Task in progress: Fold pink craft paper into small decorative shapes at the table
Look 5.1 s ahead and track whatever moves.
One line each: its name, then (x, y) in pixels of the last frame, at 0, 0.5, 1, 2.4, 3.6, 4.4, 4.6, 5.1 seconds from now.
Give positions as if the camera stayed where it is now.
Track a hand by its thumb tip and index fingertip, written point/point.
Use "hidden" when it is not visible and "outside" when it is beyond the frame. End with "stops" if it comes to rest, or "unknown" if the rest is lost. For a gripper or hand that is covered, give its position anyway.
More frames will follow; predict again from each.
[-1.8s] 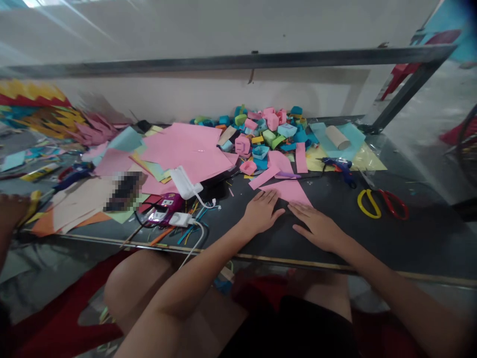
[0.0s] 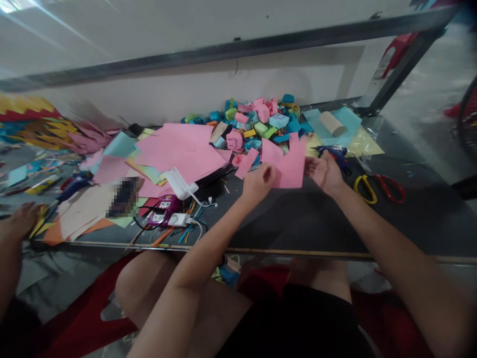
pink folded paper triangle: (289, 172) (283, 167) (281, 173) (283, 188) (283, 189) (282, 177) (279, 178) (290, 185)
left hand: (274, 170)/(275, 173) (269, 163)/(270, 172) (278, 169)/(270, 180) (268, 160)/(266, 164) (249, 156)/(258, 155) (273, 163)/(268, 173) (279, 169)/(271, 177) (287, 175)/(280, 187)
right hand: (318, 150)/(298, 162) (293, 168)/(295, 174) (295, 171)/(296, 177) (289, 178)/(291, 181) (289, 181)/(289, 182) (290, 189)/(282, 190) (285, 192)/(282, 195) (288, 176)/(291, 177)

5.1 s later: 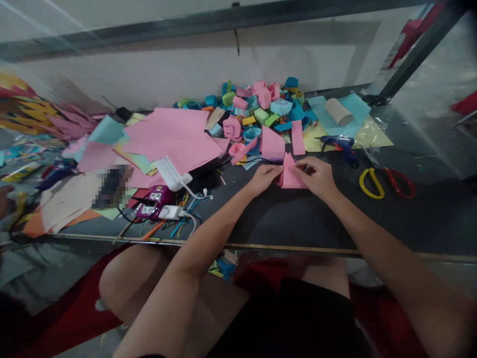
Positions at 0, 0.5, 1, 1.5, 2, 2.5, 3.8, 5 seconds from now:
pink folded paper triangle: (291, 176) (291, 177) (295, 180) (297, 182) (299, 184) (300, 184) (299, 184) (304, 173)
left hand: (288, 166)/(281, 178) (291, 171)/(280, 182) (293, 175)/(285, 184) (295, 176)/(284, 187) (296, 177)/(281, 188) (295, 177)/(282, 189) (294, 174)/(282, 186) (291, 170)/(290, 161)
right hand: (290, 167)/(293, 168) (291, 166)/(293, 169) (292, 166)/(294, 165) (294, 166)/(295, 169) (296, 167)/(296, 171) (291, 165)/(293, 173) (290, 166)/(292, 164) (308, 152)/(309, 152)

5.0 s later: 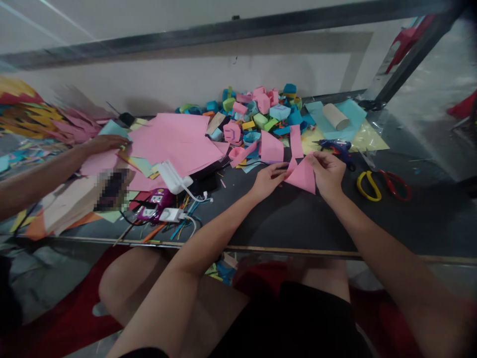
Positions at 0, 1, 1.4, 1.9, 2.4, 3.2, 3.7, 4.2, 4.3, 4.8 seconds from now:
pink folded paper triangle: (303, 176) (302, 176) (294, 173) (293, 172) (286, 172) stops
left hand: (290, 173)/(288, 164) (295, 180)/(289, 184) (289, 171)/(277, 166) (286, 167)/(283, 164) (280, 164)/(277, 161) (281, 164)/(277, 160) (280, 164)/(277, 161) (282, 164)/(276, 161) (281, 164)/(276, 160) (284, 166)/(281, 162)

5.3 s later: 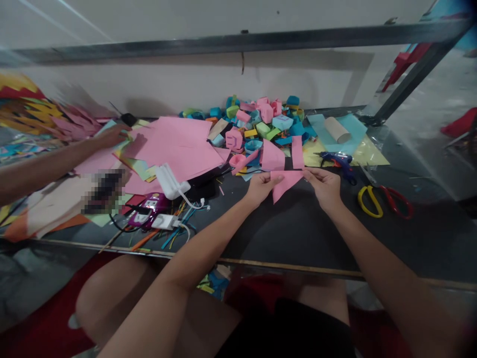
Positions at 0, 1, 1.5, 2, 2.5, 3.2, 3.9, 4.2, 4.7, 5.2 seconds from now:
pink folded paper triangle: (284, 182) (283, 183) (285, 193) (293, 185) (300, 178) (294, 182) (287, 183) (283, 179) (285, 176) (289, 171)
left hand: (286, 176)/(279, 184) (282, 175)/(274, 184) (288, 183)/(282, 191) (289, 188)/(283, 194) (284, 182)/(278, 190) (277, 173)/(276, 180) (283, 180)/(276, 191) (278, 175)/(275, 183) (276, 177)/(274, 182) (283, 175)/(282, 181)
right hand: (301, 172)/(301, 169) (300, 175)/(300, 174) (291, 182)/(289, 181) (300, 173)/(297, 175) (309, 168)/(306, 171) (302, 173)/(299, 175) (296, 180)/(293, 181) (298, 183)/(297, 186) (299, 180)/(298, 182) (300, 171)/(299, 175)

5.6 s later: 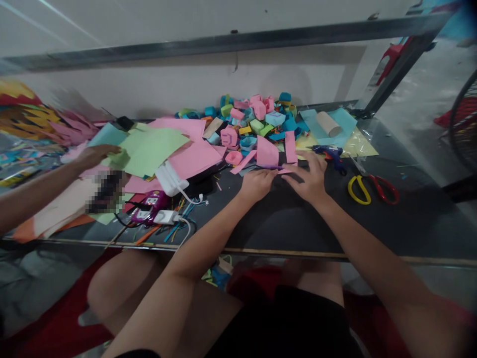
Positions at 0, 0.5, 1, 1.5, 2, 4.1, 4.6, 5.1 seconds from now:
pink folded paper triangle: (282, 171) (284, 171) (288, 177) (283, 185) (279, 177) (276, 178) stops
left hand: (273, 177)/(277, 174) (279, 177)/(282, 177) (273, 167)/(275, 165) (285, 176)/(281, 181) (278, 172)/(274, 178) (277, 171)/(269, 180) stops
right hand: (283, 174)/(282, 163) (287, 171)/(287, 175) (294, 163)/(294, 166) (284, 173)/(287, 175) (284, 175)/(293, 170) unknown

